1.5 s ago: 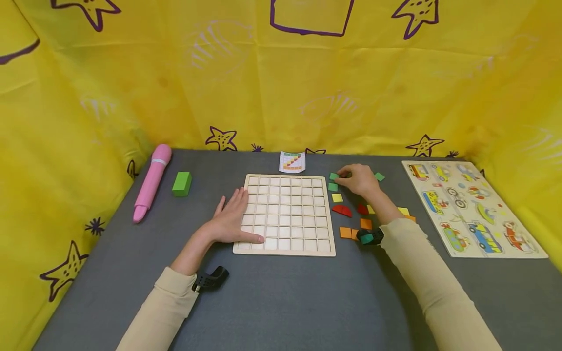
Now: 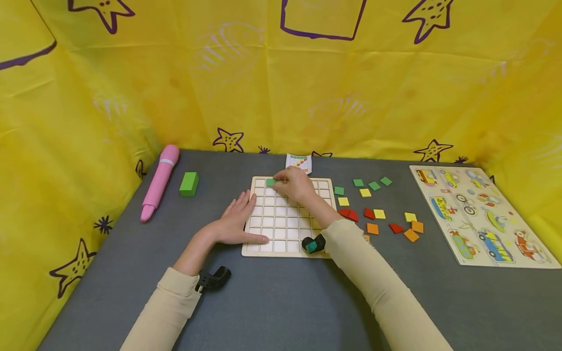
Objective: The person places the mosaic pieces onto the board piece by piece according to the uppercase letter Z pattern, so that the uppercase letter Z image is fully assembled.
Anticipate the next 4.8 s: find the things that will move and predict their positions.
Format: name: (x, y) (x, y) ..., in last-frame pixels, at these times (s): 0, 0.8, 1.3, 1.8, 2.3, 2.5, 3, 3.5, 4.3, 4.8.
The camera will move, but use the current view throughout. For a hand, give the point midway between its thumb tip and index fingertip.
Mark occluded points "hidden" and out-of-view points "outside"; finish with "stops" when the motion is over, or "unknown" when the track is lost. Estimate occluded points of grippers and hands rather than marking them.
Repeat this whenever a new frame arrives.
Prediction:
green square tile: (339, 191) (339, 191) (339, 191) (339, 191) (339, 190) (339, 189) (339, 188) (329, 181) (283, 180) (280, 183)
right hand: (269, 182) (269, 182) (299, 171) (337, 184) (338, 190) (338, 191) (338, 191) (329, 179) (282, 177) (279, 180)

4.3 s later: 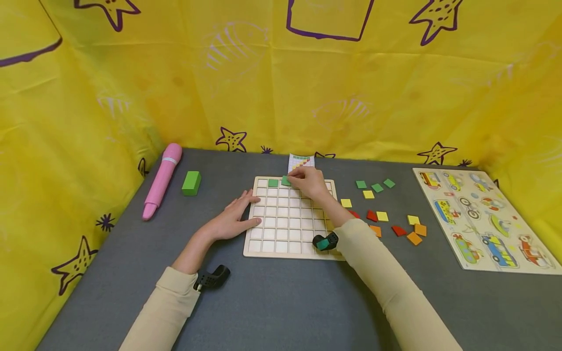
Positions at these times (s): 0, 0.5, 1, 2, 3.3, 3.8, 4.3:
green square tile: (361, 184) (361, 184) (361, 184) (362, 184) (326, 185) (303, 185) (295, 183)
right hand: (285, 178) (282, 181) (289, 178) (359, 181) (327, 188) (302, 189) (294, 186)

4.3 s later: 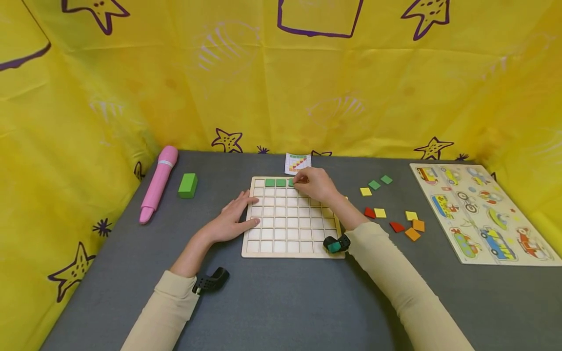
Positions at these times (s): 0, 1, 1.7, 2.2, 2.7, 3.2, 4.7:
green square tile: (374, 184) (374, 184) (374, 184) (374, 185) (372, 183) (343, 183) (303, 183)
right hand: (291, 185) (315, 184) (374, 183) (374, 186) (373, 184) (343, 185) (309, 184)

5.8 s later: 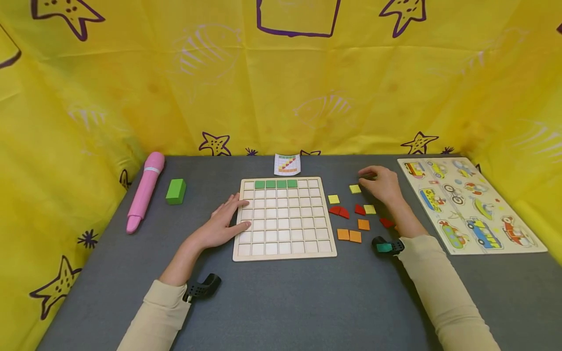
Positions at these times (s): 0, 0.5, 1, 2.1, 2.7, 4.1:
green square tile: (371, 176) (370, 178) (365, 179) (312, 184) (301, 183) (302, 183)
right hand: (360, 176) (371, 178) (366, 180) (313, 184) (303, 185) (335, 209)

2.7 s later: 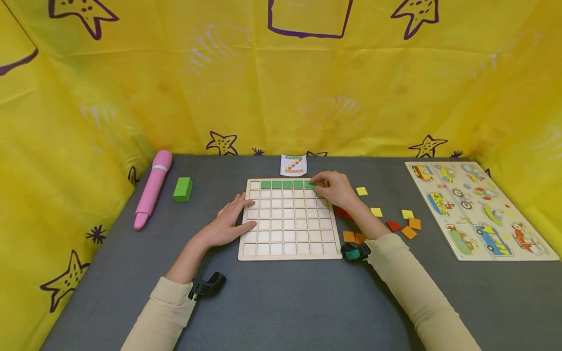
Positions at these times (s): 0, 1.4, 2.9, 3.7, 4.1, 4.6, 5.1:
red quarter-circle tile: (340, 213) (344, 208) (354, 201) (331, 193) (315, 190) (310, 191) (310, 192)
right hand: (310, 186) (342, 211) (352, 202) (325, 195) (309, 193) (306, 193) (318, 189)

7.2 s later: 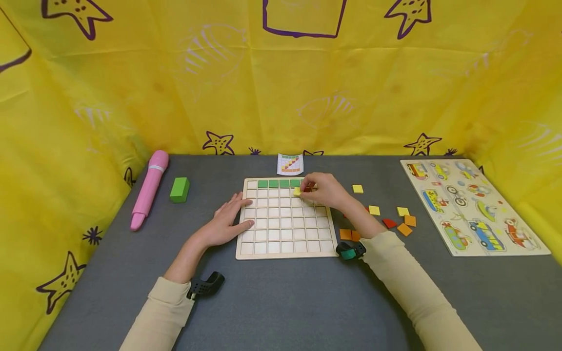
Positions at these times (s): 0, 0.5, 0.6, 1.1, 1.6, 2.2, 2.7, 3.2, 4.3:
red quarter-circle tile: (348, 213) (348, 213) (348, 213) (348, 213) (348, 213) (348, 213) (347, 213) (332, 205) (296, 200)
right hand: (298, 194) (295, 195) (296, 195) (321, 190) (351, 187) (350, 208) (346, 215) (328, 208) (293, 201)

